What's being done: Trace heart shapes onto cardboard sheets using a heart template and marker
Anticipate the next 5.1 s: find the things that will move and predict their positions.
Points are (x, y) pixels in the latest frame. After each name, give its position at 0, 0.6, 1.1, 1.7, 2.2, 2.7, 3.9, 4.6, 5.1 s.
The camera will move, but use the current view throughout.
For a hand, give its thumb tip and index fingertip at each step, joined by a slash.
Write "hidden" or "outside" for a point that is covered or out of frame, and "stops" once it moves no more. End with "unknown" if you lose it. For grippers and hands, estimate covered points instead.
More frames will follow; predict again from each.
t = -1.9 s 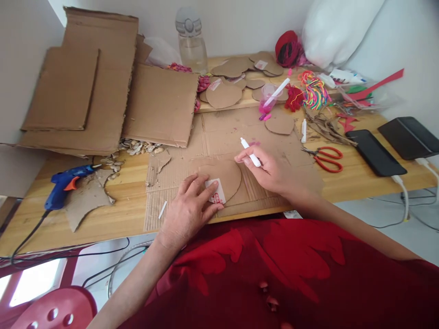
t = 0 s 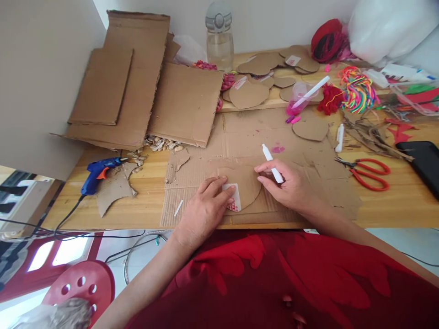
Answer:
white marker: (272, 164) (271, 164) (251, 180) (248, 178) (246, 177) (320, 146) (290, 162) (292, 165) (265, 165)
left hand: (230, 200)/(233, 190) (231, 200)/(233, 189) (232, 202)/(235, 189) (195, 196)/(198, 179) (231, 204)/(236, 189) (234, 206)/(240, 190) (225, 195)/(240, 190) (233, 199)/(238, 188) (236, 199)/(241, 185)
right hand: (261, 177)/(259, 173) (260, 178)/(258, 173) (247, 194)/(242, 192) (244, 195)/(240, 194) (244, 194)/(240, 193) (318, 145)/(305, 154) (282, 164)/(276, 164) (286, 163)/(276, 161) (264, 163)/(250, 162)

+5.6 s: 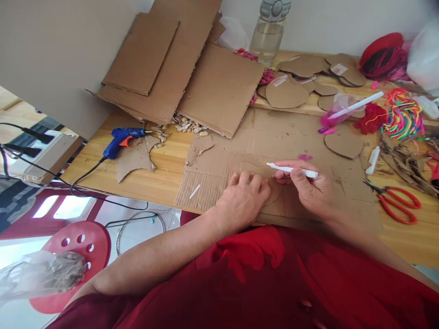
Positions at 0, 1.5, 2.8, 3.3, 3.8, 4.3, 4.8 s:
white marker: (292, 170) (252, 162) (263, 146) (236, 163) (227, 176) (225, 179) (222, 172)
left hand: (256, 194)/(264, 182) (263, 193)/(263, 184) (256, 193)/(264, 183) (259, 194)/(263, 186) (258, 195)/(259, 192) stops
right hand: (291, 169)/(275, 165) (239, 165)/(248, 166) (253, 143)/(260, 146) (227, 167)/(234, 167) (222, 184)/(229, 183) (221, 185)/(228, 184) (219, 177)/(226, 178)

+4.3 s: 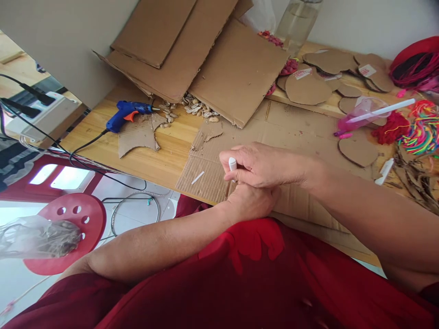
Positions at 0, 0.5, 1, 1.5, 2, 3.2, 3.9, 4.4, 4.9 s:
white marker: (233, 168) (231, 160) (238, 146) (234, 157) (232, 156) (248, 140) (272, 143) (278, 146) (280, 145)
left hand: (264, 189)/(264, 187) (265, 189)/(266, 185) (267, 187)/(270, 179) stops
right hand: (227, 174)/(235, 174) (226, 165)/(235, 167) (229, 152)/(237, 151) (228, 158)/(235, 157) (225, 160)/(232, 159) (240, 143)/(247, 143) (263, 143)/(270, 146) (270, 144)/(277, 148) (270, 145)/(279, 149)

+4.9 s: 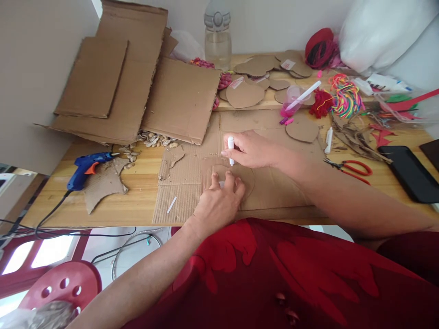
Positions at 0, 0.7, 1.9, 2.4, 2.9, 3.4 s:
white marker: (231, 151) (241, 150) (242, 150) (265, 163) (252, 152) (266, 163)
right hand: (223, 153)/(231, 154) (233, 150)/(240, 153) (235, 149)/(242, 152) (256, 162)/(265, 166) (245, 151)/(251, 154) (259, 160)/(267, 167)

